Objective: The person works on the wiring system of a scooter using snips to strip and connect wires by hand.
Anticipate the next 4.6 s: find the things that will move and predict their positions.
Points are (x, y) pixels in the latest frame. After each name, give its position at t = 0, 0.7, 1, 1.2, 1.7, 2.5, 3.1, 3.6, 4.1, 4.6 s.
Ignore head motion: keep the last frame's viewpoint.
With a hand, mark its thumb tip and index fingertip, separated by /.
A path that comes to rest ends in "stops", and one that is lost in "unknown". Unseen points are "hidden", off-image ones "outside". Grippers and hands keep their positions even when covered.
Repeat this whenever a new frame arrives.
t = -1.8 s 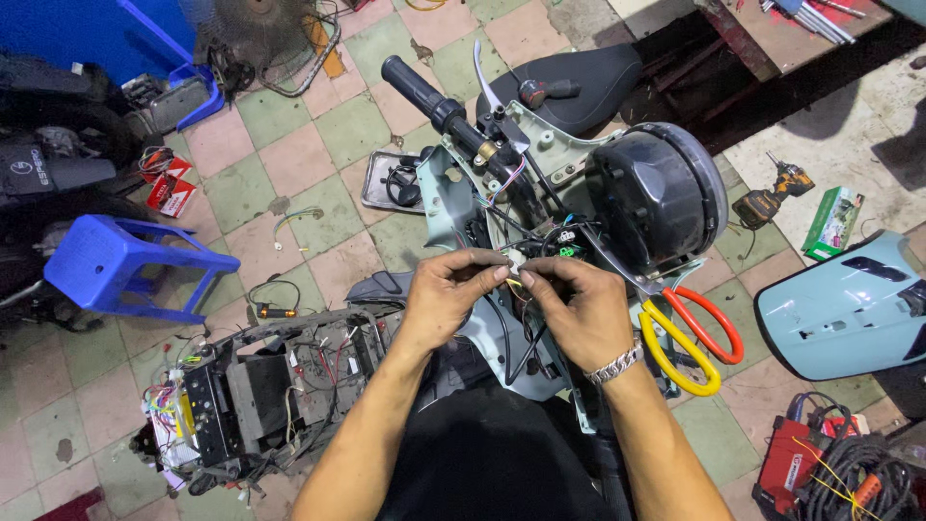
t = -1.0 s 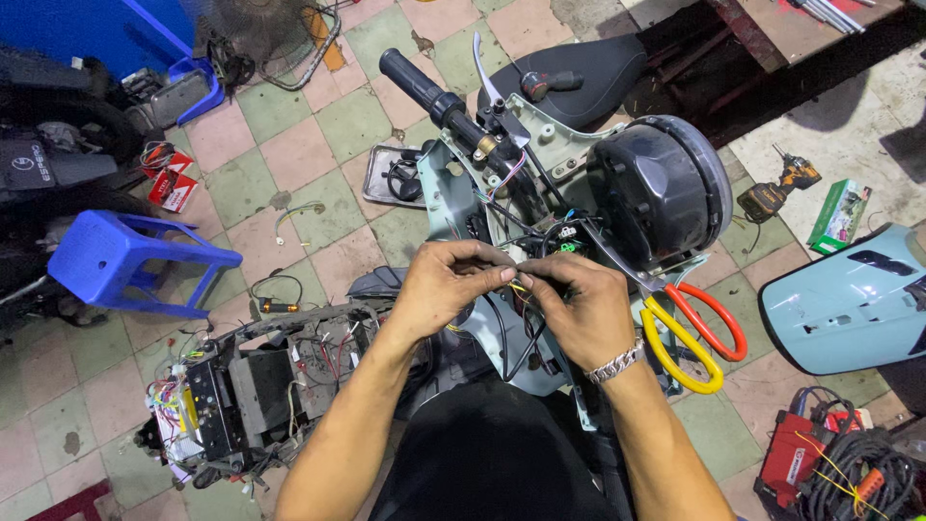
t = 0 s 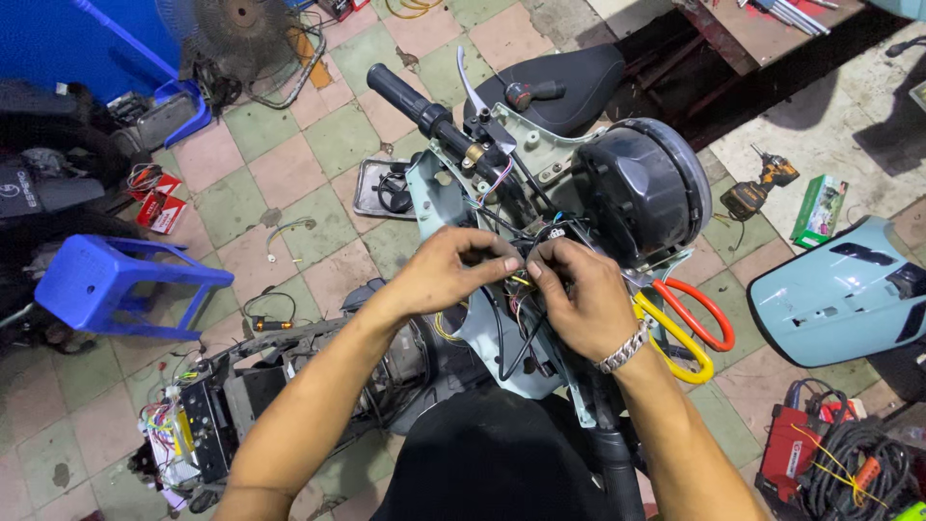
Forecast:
thin yellow wire: (521, 281) (524, 281) (522, 276) (521, 273) (518, 264) (518, 274) (529, 279) (525, 292) (519, 293) (497, 295)
left hand: (511, 270)/(514, 266) (516, 275)/(518, 271) (528, 270)/(516, 260) (520, 275)/(513, 260) (515, 275)/(508, 260) (498, 272)/(500, 266) (504, 273)/(507, 268) (491, 306)/(516, 278) (487, 300)/(494, 283) (492, 294)/(490, 300)
right hand: (532, 265)/(535, 259) (530, 263)/(533, 257) (537, 258)/(542, 254) (533, 260)/(538, 254) (533, 264)/(535, 234) (512, 280)/(515, 265) (510, 289)/(515, 284) (507, 304)/(515, 299) (505, 305)/(509, 297) (506, 302)/(504, 289)

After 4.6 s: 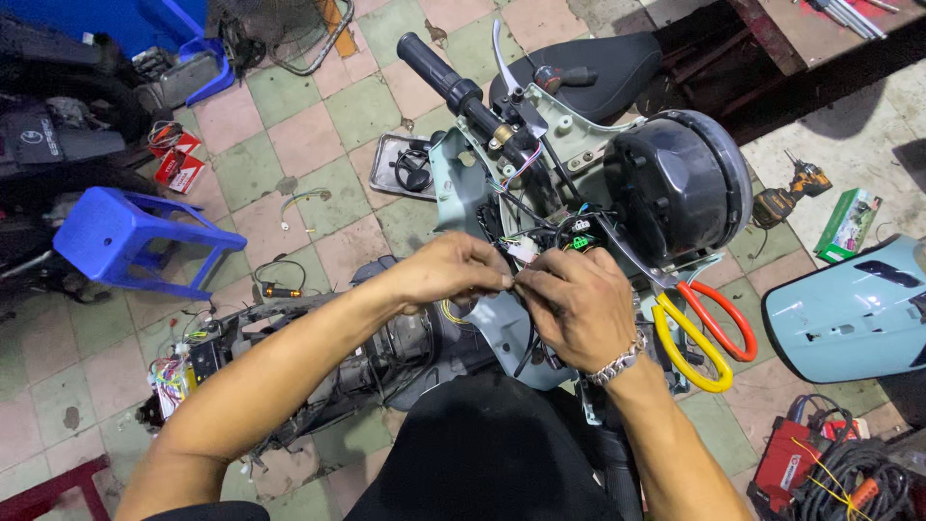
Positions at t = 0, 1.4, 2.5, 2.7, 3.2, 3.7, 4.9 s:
thin yellow wire: (514, 284) (512, 279) (514, 277) (515, 273) (508, 280) (499, 283) (484, 283)
left hand: (507, 283)/(505, 289) (506, 276)/(507, 280) (503, 286)/(496, 259) (510, 281)/(506, 254) (498, 283)/(502, 264) (488, 285)/(491, 271) (472, 288)/(473, 275)
right hand: (522, 292)/(522, 278) (519, 286)/(518, 270) (524, 281)/(526, 267) (525, 278)/(526, 266) (523, 276)/(524, 266) (515, 282)/(515, 267) (513, 291)/(497, 272)

